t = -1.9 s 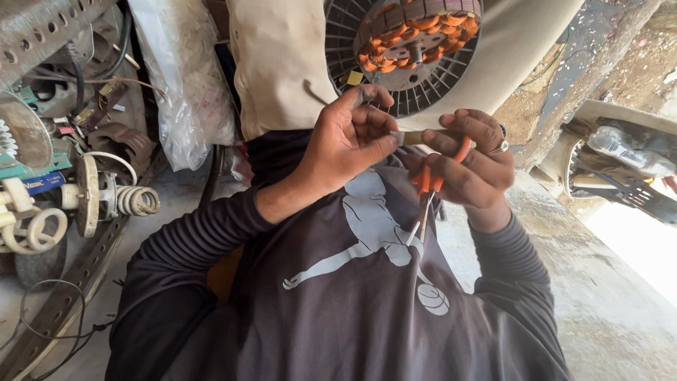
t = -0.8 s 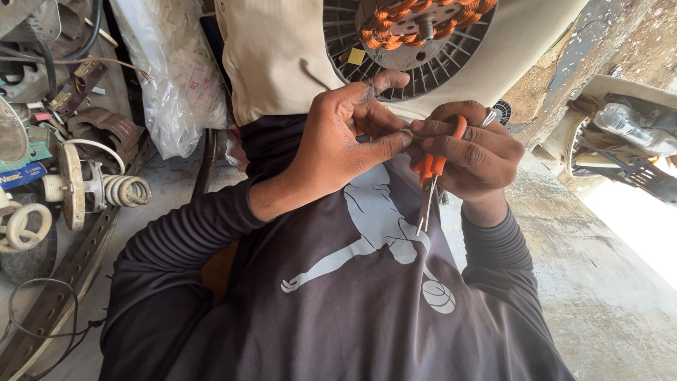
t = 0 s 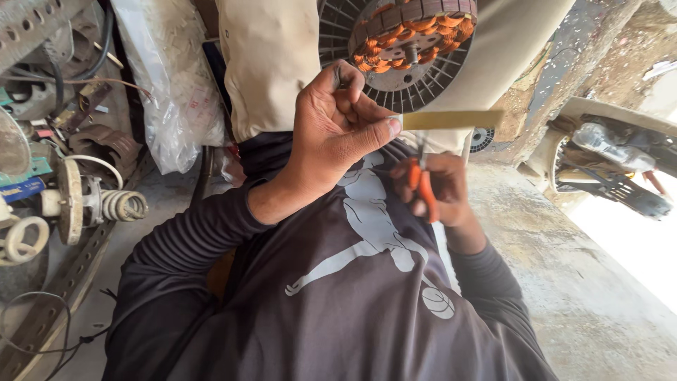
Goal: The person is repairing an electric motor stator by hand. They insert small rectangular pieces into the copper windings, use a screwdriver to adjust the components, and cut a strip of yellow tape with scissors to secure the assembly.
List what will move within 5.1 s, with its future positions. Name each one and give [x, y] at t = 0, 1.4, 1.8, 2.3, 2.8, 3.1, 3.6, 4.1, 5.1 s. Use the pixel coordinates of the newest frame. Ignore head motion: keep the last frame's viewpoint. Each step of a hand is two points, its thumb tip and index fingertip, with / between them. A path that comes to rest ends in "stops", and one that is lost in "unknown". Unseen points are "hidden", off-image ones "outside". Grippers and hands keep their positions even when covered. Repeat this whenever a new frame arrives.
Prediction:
orange-handled scissors: [420, 175] [404, 165] [421, 158] [393, 124] [394, 116] [397, 118] [402, 143] [424, 174] [425, 171]
yellow tape strip: [450, 120] [440, 107] [390, 82] [400, 105] [399, 102] [401, 106] [419, 108] [424, 129] hidden
small white rectangular piece: [397, 122] [394, 120] [380, 110] [349, 90] [350, 77] [345, 73] [385, 107] [409, 128] hidden
left hand: [391, 122]/[356, 104] [391, 124]/[356, 107] [380, 111]/[357, 99] [346, 90]/[340, 68] [343, 81]/[347, 58] [338, 75]/[340, 58] [382, 107]/[374, 96] [400, 131]/[395, 98] [409, 147]/[402, 94]
right hand: [414, 204]/[399, 171] [392, 198]/[387, 175] [407, 183]/[404, 168] [400, 120]/[398, 101] [407, 117]/[404, 97] [404, 115]/[404, 98] [401, 120]/[413, 119] [400, 148]/[428, 141] [399, 158]/[428, 142]

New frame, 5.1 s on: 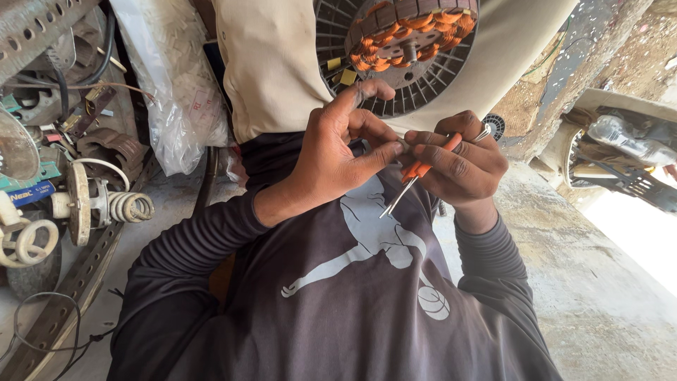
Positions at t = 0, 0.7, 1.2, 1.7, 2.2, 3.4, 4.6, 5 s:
orange-handled scissors: [417, 173] [417, 169] [415, 170] [403, 161] [401, 163] [400, 163] [410, 113] [436, 115]
yellow tape strip: hidden hidden [431, 116] [422, 120] [422, 122] [420, 120] [435, 85] [426, 103]
small white rectangular piece: hidden hidden [393, 120] [390, 123] [389, 125] [386, 123] [344, 76] [345, 84]
left hand: [400, 149]/[391, 95] [398, 144]/[375, 111] [385, 120]/[344, 97] [383, 122]/[343, 101] [381, 124]/[342, 103] [380, 123]/[339, 105] [333, 88]/[343, 76] [338, 83]/[340, 73]
right hand: [391, 160]/[419, 143] [399, 160]/[427, 143] [410, 208]/[395, 172] [390, 197]/[383, 167] [388, 201]/[380, 169] [390, 200]/[386, 176] [417, 105]/[420, 95] [428, 105]/[440, 103]

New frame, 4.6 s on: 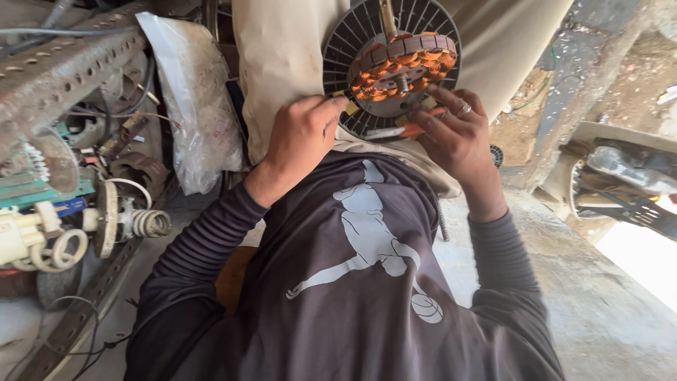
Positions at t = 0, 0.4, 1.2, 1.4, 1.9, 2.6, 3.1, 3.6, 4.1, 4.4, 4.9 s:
orange-handled scissors: [407, 131] [430, 132] [417, 132] [411, 136] [407, 162] [410, 170] [410, 178] [442, 178] [395, 164] stops
yellow tape strip: [425, 104] [416, 119] [402, 150] [403, 153] [402, 151] [401, 149] [402, 148] [418, 124] [411, 119] stops
small white rectangular piece: [347, 99] [346, 104] hidden hidden hidden [397, 148] [399, 147] [391, 130] [383, 127] stops
left hand: [337, 110]/[345, 99] [340, 104]/[342, 95] [387, 143]/[388, 143] [392, 144]/[392, 136] [393, 143]/[389, 134] [394, 153]/[381, 138] [397, 155]/[379, 142] [383, 132]/[353, 126] [376, 130]/[347, 126] stops
right hand: [414, 125]/[415, 115] [422, 124]/[433, 121] [412, 148]/[415, 132] [418, 150]/[414, 128] [398, 159]/[412, 143] [394, 158]/[415, 145] [394, 167]/[414, 153] [433, 205]/[421, 173] [384, 196]/[378, 171] stops

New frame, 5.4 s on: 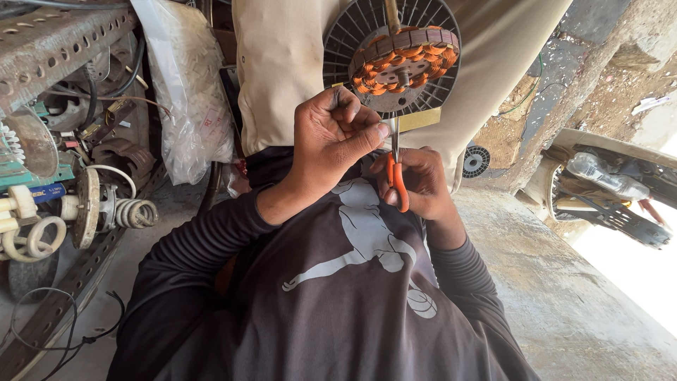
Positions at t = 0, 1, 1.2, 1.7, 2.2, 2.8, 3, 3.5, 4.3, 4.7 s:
orange-handled scissors: [395, 165] [441, 140] [439, 123] [451, 141] [478, 121] [464, 146] [424, 187] [416, 171] [424, 183] [422, 183]
yellow tape strip: [417, 120] hidden hidden hidden [417, 139] [415, 140] [419, 139] hidden hidden hidden
small white rectangular piece: [389, 125] [351, 102] [351, 104] [350, 110] [401, 140] hidden hidden hidden hidden hidden
left hand: [382, 129]/[353, 124] [350, 104]/[350, 90] [342, 97]/[344, 88] [348, 110]/[347, 106] [396, 143]/[393, 132] [395, 136]/[392, 110] [399, 140]/[394, 106] [402, 150]/[399, 105] [400, 156]/[399, 109] [400, 156]/[395, 123]
right hand: [385, 197]/[377, 172] [416, 146]/[424, 137] [440, 127]/[452, 110] [451, 148]/[463, 128] [446, 130]/[461, 120] [439, 142]/[473, 130] [408, 158]/[436, 157] [398, 148]/[422, 146] [403, 163]/[431, 156] [397, 166]/[430, 159]

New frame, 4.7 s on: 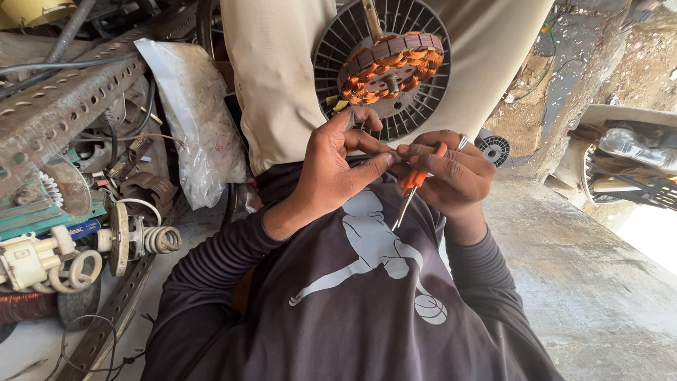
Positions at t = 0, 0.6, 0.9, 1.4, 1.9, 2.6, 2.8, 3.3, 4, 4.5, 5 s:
orange-handled scissors: [414, 182] [408, 183] [477, 149] [393, 181] [385, 174] [388, 172] [402, 165] [381, 133] [437, 122] [436, 123] [438, 156]
yellow tape strip: hidden hidden [400, 138] [393, 131] [390, 130] [392, 130] [380, 105] [389, 123] [402, 149] [403, 152] [410, 148]
small white rectangular piece: hidden hidden [381, 142] [376, 137] [372, 135] [375, 135] [364, 131] [339, 121] [391, 147] [395, 151] [398, 147]
left hand: [390, 158]/[380, 127] [393, 159]/[376, 125] [376, 144]/[348, 118] [370, 139]/[336, 126] [366, 137]/[335, 125] [370, 138]/[337, 125] [362, 131]/[347, 113] [339, 127]/[339, 106] [392, 149]/[383, 129] [394, 150]/[387, 131] [397, 149]/[383, 135]
right hand: [388, 168]/[418, 157] [388, 169]/[411, 157] [443, 176]/[455, 142] [389, 216]/[376, 186] [377, 205]/[367, 179] [379, 202]/[378, 185] [391, 193]/[392, 179] [394, 140]/[391, 116] [412, 145]/[420, 128] [411, 147]/[420, 130] [412, 153]/[436, 129]

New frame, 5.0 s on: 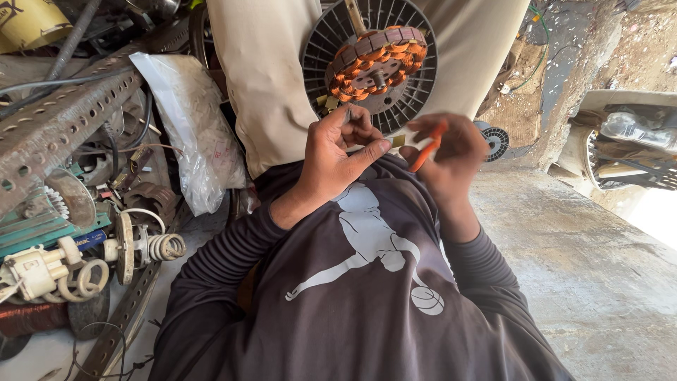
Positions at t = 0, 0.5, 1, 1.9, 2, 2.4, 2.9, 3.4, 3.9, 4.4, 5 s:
orange-handled scissors: [428, 148] [406, 159] [406, 162] [407, 174] [414, 168] [385, 169] [380, 162] [381, 165] [383, 166] [381, 166] [454, 100]
yellow tape strip: [398, 141] [390, 147] [390, 146] [393, 153] [398, 149] [378, 123] [375, 125] [378, 127] [379, 129] [378, 128] hidden
small white rectangular piece: [388, 141] [388, 143] [387, 146] [388, 150] [388, 151] [370, 125] [368, 125] [370, 128] [371, 129] [370, 130] [344, 117]
left hand: [387, 142]/[372, 130] [388, 149]/[372, 132] [382, 143]/[372, 128] [384, 154]/[365, 141] [381, 150]/[361, 139] [360, 126]/[330, 124] [361, 126]/[329, 126] [361, 128]/[331, 128] [363, 129]/[332, 129] [362, 130]/[330, 130] [340, 114]/[340, 105]
right hand: [402, 147]/[425, 120] [384, 151]/[403, 139] [389, 149]/[404, 141] [391, 160]/[410, 147] [396, 165]/[419, 142] [378, 200]/[369, 175] [371, 192]/[364, 168] [371, 193]/[364, 168] [371, 195]/[364, 170] [373, 197]/[368, 179] [438, 114]/[464, 102]

